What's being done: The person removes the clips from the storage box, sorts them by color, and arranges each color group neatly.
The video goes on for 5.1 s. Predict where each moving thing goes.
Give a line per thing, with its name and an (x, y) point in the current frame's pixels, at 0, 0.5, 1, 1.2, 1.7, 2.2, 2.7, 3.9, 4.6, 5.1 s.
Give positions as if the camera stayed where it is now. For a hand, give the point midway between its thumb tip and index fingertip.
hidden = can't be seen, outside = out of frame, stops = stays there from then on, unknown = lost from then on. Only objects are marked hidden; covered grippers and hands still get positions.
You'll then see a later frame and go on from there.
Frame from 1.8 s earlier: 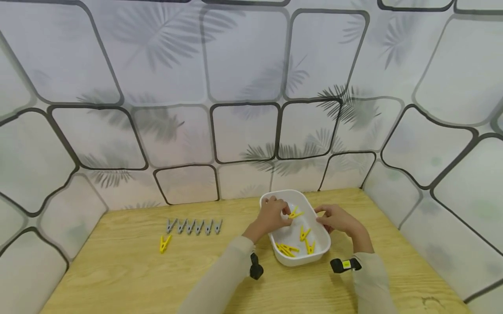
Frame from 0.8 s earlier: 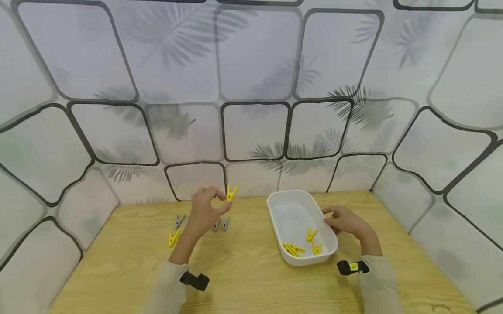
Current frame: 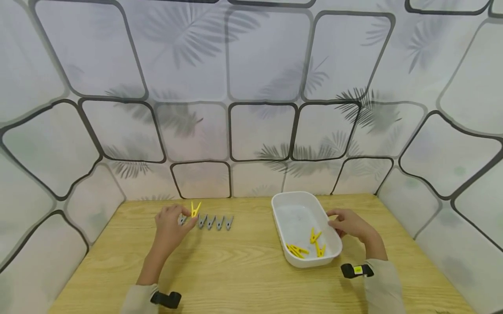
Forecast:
yellow clip: (195, 210) (191, 220) (189, 227) (190, 229) (189, 233) (187, 235) (186, 236) hidden (187, 237) (187, 237)
left hand: (194, 218) (190, 227) (187, 235) (187, 236) (186, 240) (185, 242) (185, 243) (229, 217) (297, 238) (298, 244)

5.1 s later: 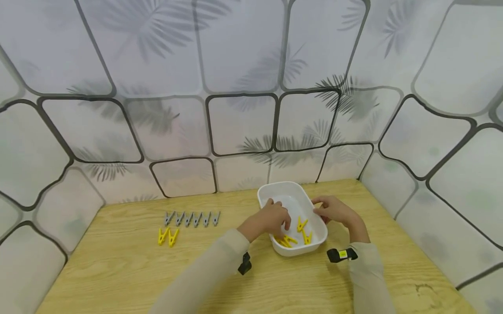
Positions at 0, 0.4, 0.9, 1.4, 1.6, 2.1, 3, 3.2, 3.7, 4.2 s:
yellow clip: (289, 240) (291, 238) (284, 216) (219, 207) (198, 210) (182, 225) (182, 234) stops
left hand: (285, 235) (286, 238) (278, 218) (217, 210) (196, 215) (181, 230) (178, 241) (178, 241) (184, 226) (220, 203)

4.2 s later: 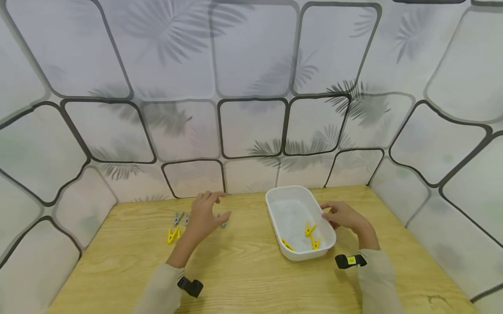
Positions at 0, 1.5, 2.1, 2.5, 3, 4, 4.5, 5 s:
yellow clip: (309, 230) (309, 230) (309, 228) (308, 228) (292, 210) (205, 212) (202, 233) (201, 236)
left hand: (229, 204) (308, 228) (307, 229) (306, 227) (290, 210) (203, 212) (201, 232) (200, 237)

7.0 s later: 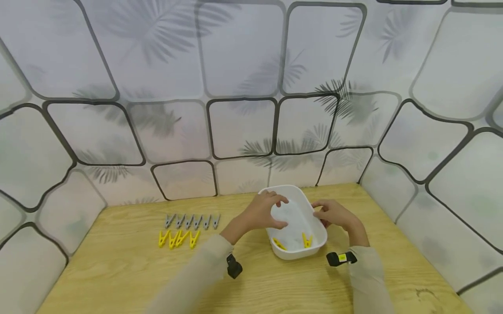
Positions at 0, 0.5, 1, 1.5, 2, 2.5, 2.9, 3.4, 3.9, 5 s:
yellow clip: (307, 241) (307, 241) (307, 241) (307, 240) (305, 235) (304, 234) (304, 228) (292, 214) (253, 201) (205, 229)
left hand: (287, 214) (302, 231) (307, 240) (306, 241) (304, 236) (302, 236) (302, 227) (290, 214) (253, 202) (204, 229)

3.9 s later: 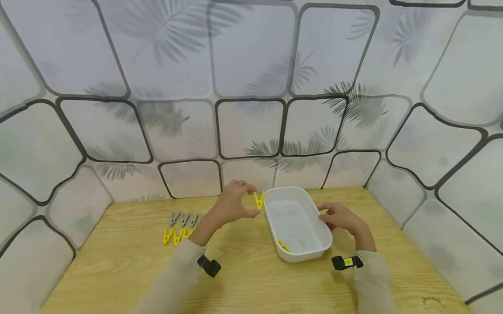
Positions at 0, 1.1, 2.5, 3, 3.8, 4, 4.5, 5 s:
yellow clip: (259, 201) (211, 228) (210, 236) stops
yellow clip: (283, 246) (283, 246) (283, 246) (283, 246) (283, 246) (283, 246) (287, 248) (292, 240)
left hand: (258, 202) (209, 228) (210, 237) (217, 230) (282, 226) (287, 232) (287, 243) (291, 242)

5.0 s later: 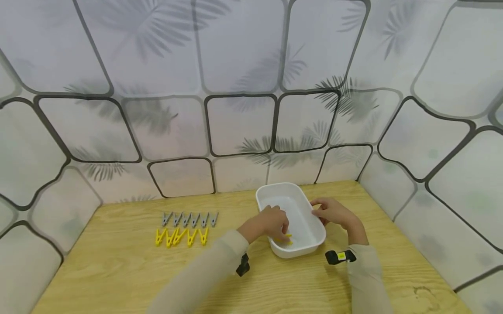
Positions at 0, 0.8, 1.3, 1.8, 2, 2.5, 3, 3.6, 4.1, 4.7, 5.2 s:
yellow clip: (286, 237) (286, 238) (287, 238) (289, 239) (289, 237) (288, 220) (264, 197) (225, 204) (217, 226) (215, 233) (212, 234)
left hand: (285, 239) (286, 235) (288, 235) (287, 239) (287, 236) (285, 219) (262, 197) (224, 204) (215, 227) (213, 236) (212, 236)

